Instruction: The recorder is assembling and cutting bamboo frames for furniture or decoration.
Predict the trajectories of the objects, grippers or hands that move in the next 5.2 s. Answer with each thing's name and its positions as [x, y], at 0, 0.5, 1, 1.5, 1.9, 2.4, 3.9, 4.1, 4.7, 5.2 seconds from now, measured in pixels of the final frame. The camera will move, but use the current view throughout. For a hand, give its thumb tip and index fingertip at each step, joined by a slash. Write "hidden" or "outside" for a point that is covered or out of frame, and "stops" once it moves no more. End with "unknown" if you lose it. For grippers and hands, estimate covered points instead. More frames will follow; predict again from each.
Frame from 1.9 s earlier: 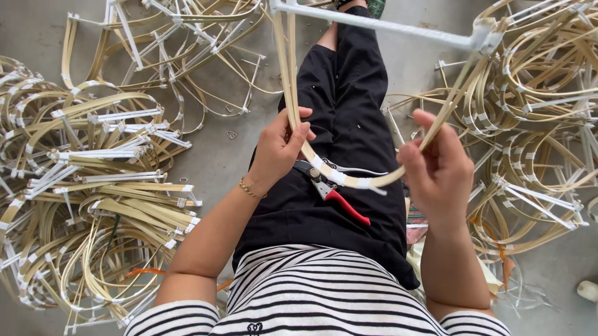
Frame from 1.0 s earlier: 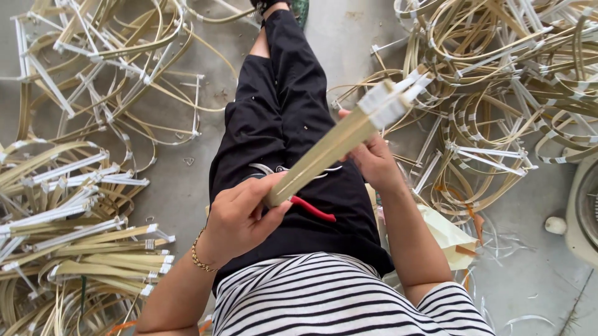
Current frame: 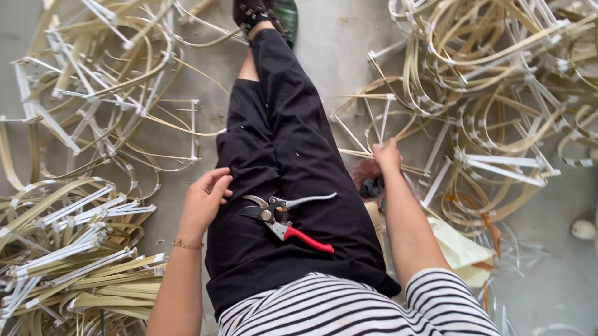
U-shaped bamboo frame with white crossbar: [385, 126] [376, 125] [289, 232] [268, 225] [242, 243] [201, 288] [210, 280] [215, 273] [183, 262] [189, 263]
left hand: [227, 178]/[229, 171] [228, 184]/[226, 174] [208, 188]/[192, 164] [212, 185]/[216, 165] [192, 166]/[191, 143] [254, 280]/[253, 268] [272, 287]/[261, 276] [266, 271]/[259, 251] [118, 207]/[113, 187] [186, 189]/[210, 178]
right hand: [375, 145]/[393, 138] [375, 141]/[382, 140] [381, 247]/[376, 209] [333, 260]/[329, 242] [311, 270]/[309, 255] [287, 249]/[306, 259] [286, 269]/[310, 283] [291, 236]/[308, 255] [297, 213]/[295, 200] [302, 242]/[303, 186]

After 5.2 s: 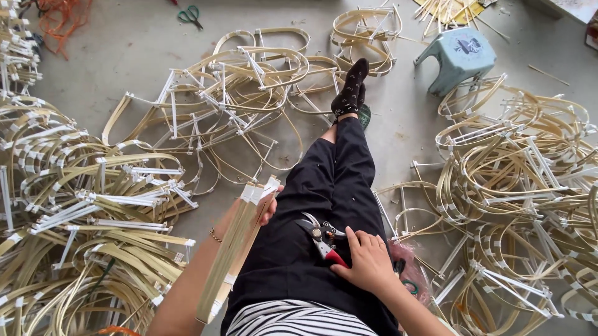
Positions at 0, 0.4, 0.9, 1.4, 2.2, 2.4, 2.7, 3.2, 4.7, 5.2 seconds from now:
U-shaped bamboo frame with white crossbar: [238, 245] [245, 246] [273, 289] [283, 283] [277, 237] [283, 223] [278, 221] [270, 218] [264, 283] [269, 286]
red-handled pruning shears: [327, 243] [357, 227] [342, 229] [342, 241] [360, 226] [378, 220] [385, 215] [353, 237] [336, 223] [338, 224]
left hand: [264, 187]/[282, 188] [280, 193]/[295, 184] [310, 212]/[322, 211] [315, 220]/[323, 222] [308, 187]/[316, 184] [285, 161]/[292, 161] [274, 162]/[280, 157] [279, 212]/[284, 188] [306, 212]/[297, 226] [308, 213]/[301, 226]
right hand: [333, 269]/[350, 222] [368, 250]/[358, 249] [352, 281]/[343, 229] [347, 280]/[346, 237] [348, 255]/[346, 239] [355, 241]/[351, 223] [370, 233]/[374, 229] [366, 265]/[369, 248] [350, 259]/[348, 235] [347, 259]/[349, 237]

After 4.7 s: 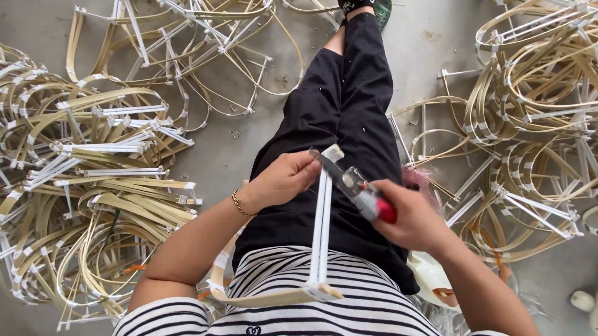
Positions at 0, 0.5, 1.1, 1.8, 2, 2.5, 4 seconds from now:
U-shaped bamboo frame with white crossbar: [280, 243] [286, 246] [278, 242] [279, 239] [278, 242] [323, 160] [481, 174]
red-handled pruning shears: [360, 189] [359, 188] [367, 190] [359, 190] [358, 182] [333, 194] [336, 172]
left hand: [321, 164]/[312, 180] [323, 165]/[316, 179] [323, 165]/[314, 186] [319, 165]/[317, 183] [326, 164]/[323, 181] [293, 102]/[301, 99] [339, 157]/[345, 135]
right hand: [373, 213]/[371, 187] [369, 212]/[372, 188] [371, 232]/[364, 178] [361, 218]/[359, 181] [356, 207]/[359, 178] [351, 199]/[344, 176] [467, 133]/[475, 100]

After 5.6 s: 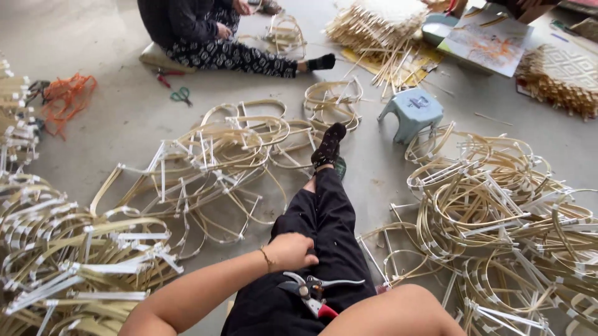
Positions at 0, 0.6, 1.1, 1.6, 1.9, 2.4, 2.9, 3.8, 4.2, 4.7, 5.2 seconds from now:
U-shaped bamboo frame with white crossbar: hidden hidden hidden [472, 218] [474, 234] [453, 205] [339, 214] [357, 214] [368, 243] [325, 236] [324, 232]

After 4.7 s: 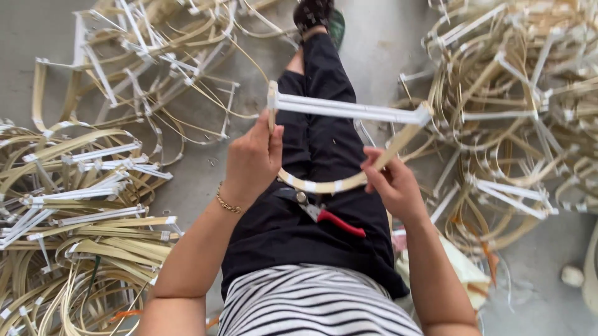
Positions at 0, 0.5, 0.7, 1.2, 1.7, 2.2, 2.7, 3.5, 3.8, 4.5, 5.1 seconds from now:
U-shaped bamboo frame with white crossbar: [341, 138] [342, 137] [397, 115] [317, 116] [285, 107] [310, 93] [334, 97] [337, 102] [371, 145] [329, 108] [312, 158]
black and red sanding pad: [395, 200] [395, 200] [395, 200] [395, 200] [388, 192] [424, 159] [352, 136] [333, 82] [324, 108] [304, 129] [303, 134]
left hand: [280, 128]/[272, 105] [280, 117]/[278, 100] [323, 162]/[321, 138] [298, 144]/[296, 126] [311, 159]/[312, 142] [321, 152]/[328, 133] [313, 151]/[324, 135] [301, 167]/[313, 152] [302, 161]/[312, 145] [303, 158]/[312, 136] [310, 156]/[319, 147]
right hand: [369, 173]/[366, 154] [377, 197]/[376, 172] [400, 183]/[403, 159] [415, 202]/[417, 194] [384, 198]/[381, 187] [434, 152]/[428, 145] [353, 129]/[350, 115] [333, 87]/[340, 75] [322, 107]/[326, 108] [309, 125]/[316, 125] [314, 127]/[317, 109]

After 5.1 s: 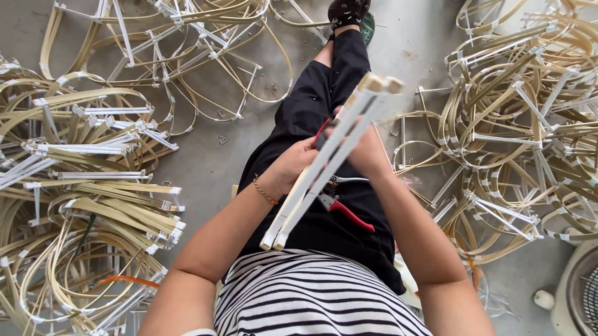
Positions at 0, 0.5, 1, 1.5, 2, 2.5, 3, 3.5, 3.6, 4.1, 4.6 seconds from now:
U-shaped bamboo frame with white crossbar: [327, 159] [324, 163] [420, 97] [396, 108] [390, 114] [358, 106] outside hidden hidden hidden hidden
U-shaped bamboo frame with white crossbar: [413, 144] [413, 144] [413, 144] [413, 144] [413, 144] [413, 144] [413, 144] [418, 140] [440, 126] [424, 145] [368, 165]
black and red sanding pad: [324, 133] [333, 121] [354, 150] [366, 127] [350, 123] [374, 143] [392, 201] [392, 201] [392, 201] hidden hidden
left hand: [325, 157]/[335, 149] [322, 155]/[333, 142] [323, 138]/[317, 123] [333, 154]/[346, 141] [334, 166]/[344, 158] [309, 146]/[311, 143] [300, 125]/[303, 124] [303, 131]/[308, 134] [304, 131]/[306, 130] [358, 93]/[358, 66] [315, 96]/[330, 91]
right hand: [335, 128]/[340, 110] [345, 121]/[351, 110] [357, 129]/[350, 127] [366, 137]/[394, 101] [357, 120]/[371, 105] [367, 156]/[377, 136] [392, 189]/[399, 185] [392, 171]/[395, 172] [418, 158]/[423, 154] [508, 194]/[470, 151] [402, 228]/[392, 211]

